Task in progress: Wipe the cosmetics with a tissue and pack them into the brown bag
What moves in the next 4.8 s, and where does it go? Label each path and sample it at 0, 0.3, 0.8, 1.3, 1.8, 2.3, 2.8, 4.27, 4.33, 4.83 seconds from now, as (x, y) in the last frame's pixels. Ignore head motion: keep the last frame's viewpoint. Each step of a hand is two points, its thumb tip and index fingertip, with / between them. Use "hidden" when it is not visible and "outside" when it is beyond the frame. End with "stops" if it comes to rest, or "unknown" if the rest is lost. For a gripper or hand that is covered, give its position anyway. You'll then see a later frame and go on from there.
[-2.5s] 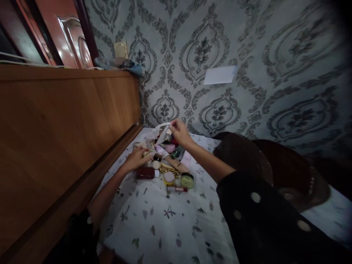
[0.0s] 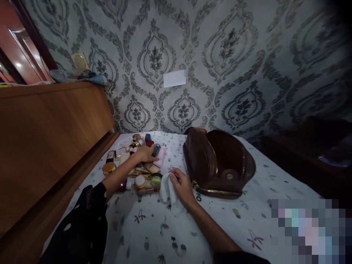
white tissue: (168, 190) (168, 189) (140, 172) (116, 156) (114, 156) (113, 156) hidden (131, 132) stops
black cosmetic tube: hidden (137, 158) (137, 158) (137, 158) (137, 159) (144, 166) stops
left hand: (155, 157)/(152, 149) (159, 156)/(158, 149) (183, 183)/(180, 166) (115, 163)/(122, 156) (133, 155)/(132, 151) (115, 158)/(119, 154) (111, 172)/(117, 168) (135, 137)/(133, 135) (135, 136)/(133, 134) (142, 136)/(139, 133)
right hand: (170, 175)/(169, 176) (170, 175)/(169, 176) (176, 171)/(174, 170) (162, 184)/(160, 176) (160, 189)/(155, 179) (160, 189)/(155, 176) (160, 189)/(155, 177) (162, 189)/(156, 179) (162, 189)/(156, 179) (163, 190)/(157, 181)

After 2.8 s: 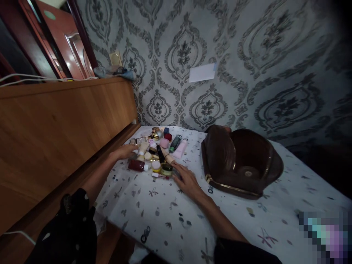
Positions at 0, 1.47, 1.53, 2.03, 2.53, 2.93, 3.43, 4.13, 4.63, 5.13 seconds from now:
white tissue: hidden (152, 124) (152, 124) (153, 123) (155, 122) (172, 159) (170, 183) (168, 175) (183, 179) (181, 178)
red jar with gold lid: (155, 130) (155, 130) (155, 130) (157, 127) (161, 123) (180, 153) (193, 183) (191, 185) (191, 189) (190, 188)
left hand: (133, 154)/(139, 152) (155, 129)/(154, 127) (155, 128)/(154, 126) (162, 128)/(159, 126) (162, 122)/(158, 121) (183, 153)/(177, 144) (175, 171)/(175, 163) (168, 181)/(174, 173) (184, 182)/(187, 176) (184, 182)/(174, 186)
right hand: (174, 175)/(171, 164) (176, 175)/(172, 166) (177, 175)/(172, 167) (177, 176)/(173, 168) (188, 167)/(183, 161) (246, 173)/(244, 163) (185, 187)/(190, 175) (185, 191)/(188, 178) (183, 198)/(186, 180) (183, 196)/(186, 179)

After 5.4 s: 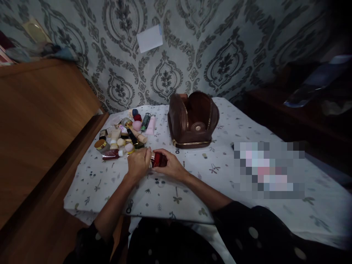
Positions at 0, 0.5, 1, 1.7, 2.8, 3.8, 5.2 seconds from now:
white tissue: (147, 150) (144, 149) (155, 151) (147, 160) (159, 149) (151, 156) (149, 140)
red jar with gold lid: (158, 159) (157, 155) (156, 159) (156, 155) (164, 156) (161, 149) (155, 147)
left hand: (149, 148)/(149, 157) (141, 143)/(145, 143) (154, 146)/(152, 155) (149, 145)/(151, 155) (159, 156)/(160, 142) (151, 152)/(152, 147) (148, 145)/(153, 139)
right hand: (151, 169)/(152, 153) (159, 149)/(156, 149) (156, 162)/(158, 153) (155, 162)/(158, 150) (165, 147)/(160, 150) (166, 144)/(160, 145) (155, 140)/(155, 140)

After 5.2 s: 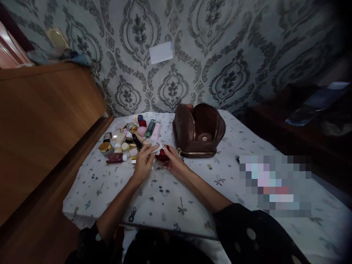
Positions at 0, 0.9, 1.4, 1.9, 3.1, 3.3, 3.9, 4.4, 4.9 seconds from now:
white tissue: (157, 147) (157, 159) (158, 157) (157, 156) (151, 160) (152, 160) (157, 155) (160, 155) (155, 155)
red jar with gold lid: (162, 154) (166, 154) (169, 155) (169, 156) (163, 154) (165, 153) (166, 156) stops
left hand: (156, 152)/(160, 146) (155, 158)/(160, 158) (157, 159)/(161, 157) (157, 157)/(159, 156) (155, 154)/(153, 152) (156, 154)/(154, 153) (158, 157)/(159, 156) (158, 158)/(161, 156) (155, 156)/(157, 157)
right hand: (163, 147)/(162, 146) (169, 149)/(167, 150) (170, 148)/(165, 150) (171, 149)/(168, 150) (168, 149)/(164, 148) (169, 148)/(166, 147) (169, 147)/(162, 152) (167, 151)/(164, 149) (161, 160)/(163, 147)

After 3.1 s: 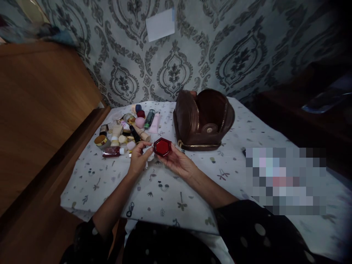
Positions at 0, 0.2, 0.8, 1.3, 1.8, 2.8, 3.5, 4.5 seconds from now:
white tissue: (149, 154) (149, 154) (155, 149) (158, 149) (153, 149) (148, 156) (168, 158) hidden
red jar with gold lid: (162, 147) (164, 146) (165, 150) (164, 149) (162, 150) (165, 151) (166, 152) (167, 154)
left hand: (153, 148)/(151, 145) (154, 148)/(152, 146) (156, 151)/(158, 150) (157, 153)/(159, 151) (152, 150)/(155, 151) (152, 149)/(151, 148) (163, 162)/(170, 163) (166, 164)/(172, 168)
right hand: (167, 143)/(163, 141) (169, 141)/(166, 139) (169, 140)/(161, 145) (166, 145)/(163, 143) (159, 155)/(162, 140) (157, 159)/(164, 144) (159, 162)/(160, 152) (159, 163)/(160, 152)

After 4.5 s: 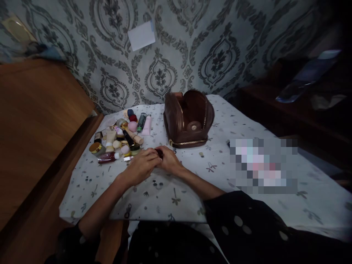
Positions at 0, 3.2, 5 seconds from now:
white tissue: hidden (189, 143) (151, 150)
left hand: (157, 163)/(163, 166) (184, 140)/(185, 135) (146, 149)/(149, 150)

